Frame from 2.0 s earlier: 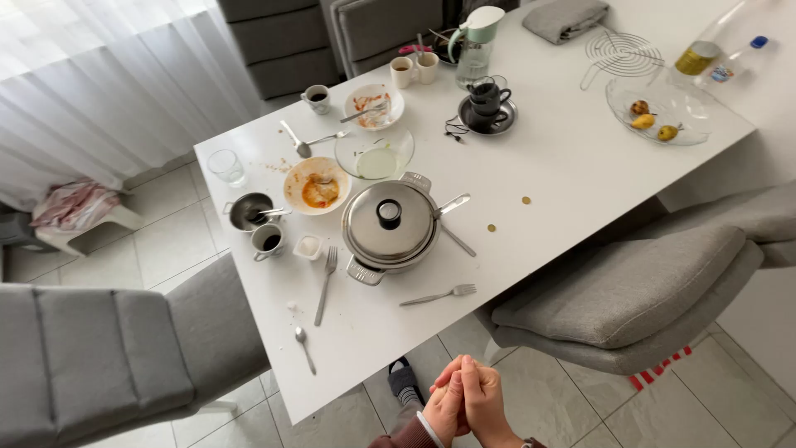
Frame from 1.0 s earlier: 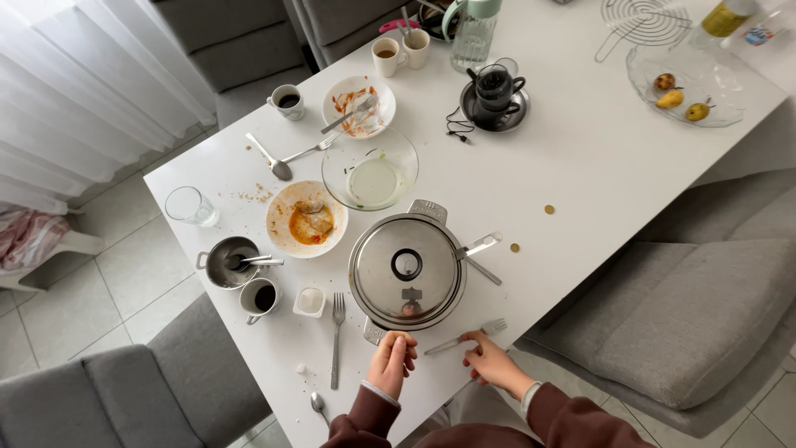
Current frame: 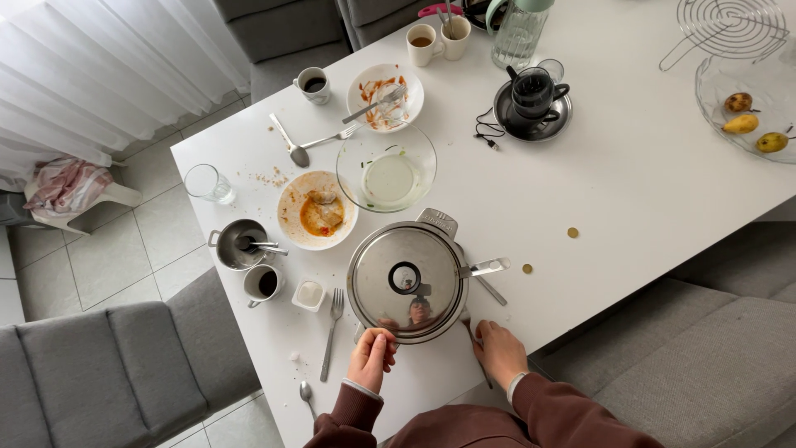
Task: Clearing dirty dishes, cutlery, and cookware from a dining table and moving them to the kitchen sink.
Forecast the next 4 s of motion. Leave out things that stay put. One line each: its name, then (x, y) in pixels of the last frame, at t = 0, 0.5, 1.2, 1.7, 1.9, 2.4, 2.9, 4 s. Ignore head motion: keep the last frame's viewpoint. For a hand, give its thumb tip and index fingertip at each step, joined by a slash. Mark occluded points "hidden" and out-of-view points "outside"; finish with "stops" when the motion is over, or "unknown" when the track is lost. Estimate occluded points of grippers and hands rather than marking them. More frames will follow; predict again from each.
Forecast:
silver fork: (475, 345) (466, 330) (473, 287) (478, 256) (480, 244) (523, 248) (561, 250) (371, 305)
silver tablespoon: (490, 289) (490, 289) (483, 267) (479, 253) (477, 248) (519, 253) (556, 254) (366, 309)
silver fork: (331, 332) (331, 332) (331, 332) (331, 332) (331, 332) (336, 313) (341, 312) (356, 319)
left hand: (381, 336)/(391, 343) (351, 340)/(363, 344) (332, 370)/(343, 370) (323, 382)/(334, 381) (325, 374)/(335, 373) (335, 332)/(334, 321) (341, 332)/(339, 324) (378, 335)/(382, 326)
right hand: (477, 344)/(481, 339) (475, 343)/(479, 342) (479, 273)/(475, 259) (482, 271)/(480, 269) (488, 266)/(491, 265) (524, 270)/(526, 274) (557, 280)/(550, 276) (387, 336)/(381, 327)

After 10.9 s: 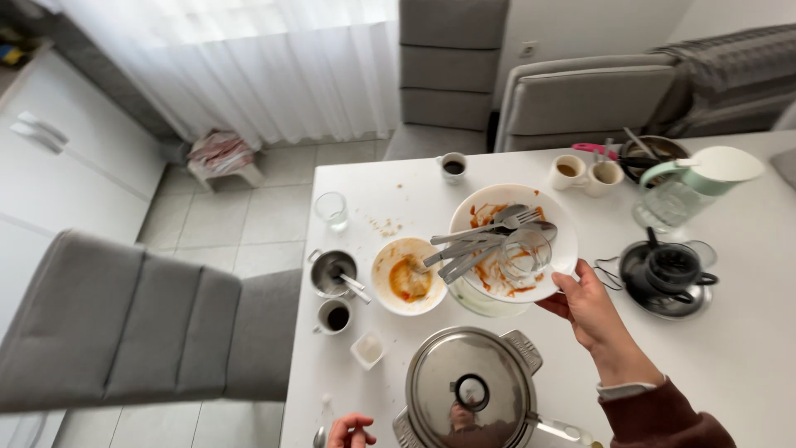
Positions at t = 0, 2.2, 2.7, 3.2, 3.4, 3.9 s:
white plate with red sauce smears: (514, 243) outside outside outside outside outside
right hand: (554, 273)/(555, 261) outside outside outside outside outside

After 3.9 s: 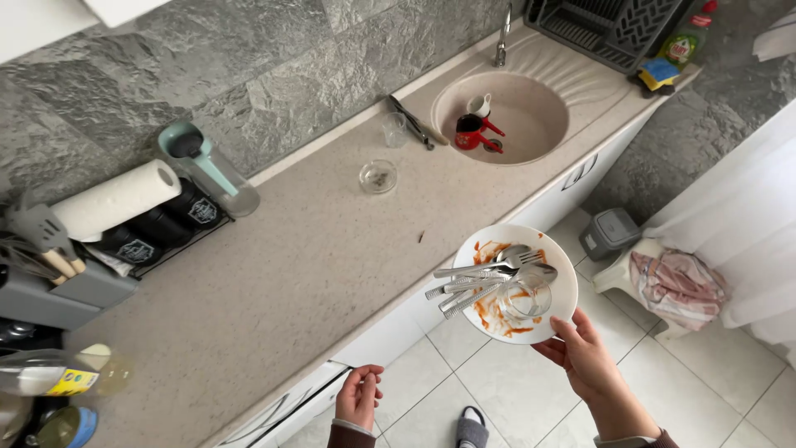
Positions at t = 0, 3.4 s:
white plate with red sauce smears: (515, 284) (431, 162)
left hand: (371, 375)/(381, 373) (395, 260)/(400, 274)
right hand: (555, 321)/(553, 304) (481, 171)/(475, 176)

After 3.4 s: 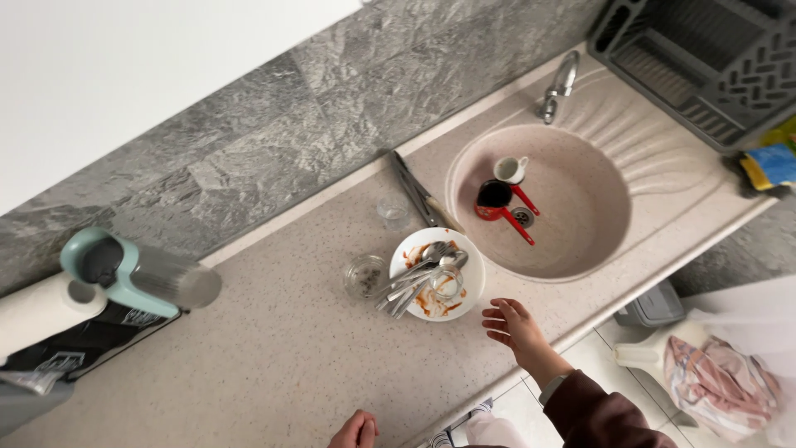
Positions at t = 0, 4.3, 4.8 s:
left hand: (376, 416)/(380, 435) outside outside

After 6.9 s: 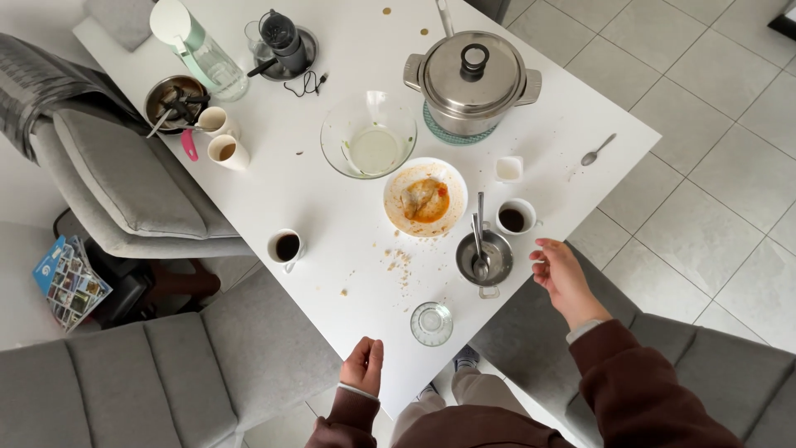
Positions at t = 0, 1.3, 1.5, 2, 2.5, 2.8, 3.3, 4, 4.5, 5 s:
white coffee mug: (515, 218) (513, 216) (514, 217) (516, 213) (543, 210) (552, 229) (562, 266) (562, 295) (580, 346) outside
white coffee mug: (287, 246) (287, 246) (287, 246) (287, 246) (287, 246) (287, 246) (296, 244) (309, 250) (386, 271) (545, 358)
left hand: (378, 343)/(374, 365) (360, 340)/(364, 359) (354, 336)/(360, 355) (344, 334)/(351, 353) (309, 301)/(313, 299) (297, 276)/(291, 275) (297, 262)/(303, 264) (307, 271)/(312, 272) (363, 289)/(369, 292) (503, 354)/(502, 361)
right hand: (545, 248)/(537, 243) (536, 221)/(532, 221) (535, 223)/(531, 223) (536, 222)/(530, 227) (564, 229)/(558, 226) (575, 250)/(567, 247) (585, 291)/(574, 286) (583, 325)/(570, 319) (597, 379)/(579, 369) outside

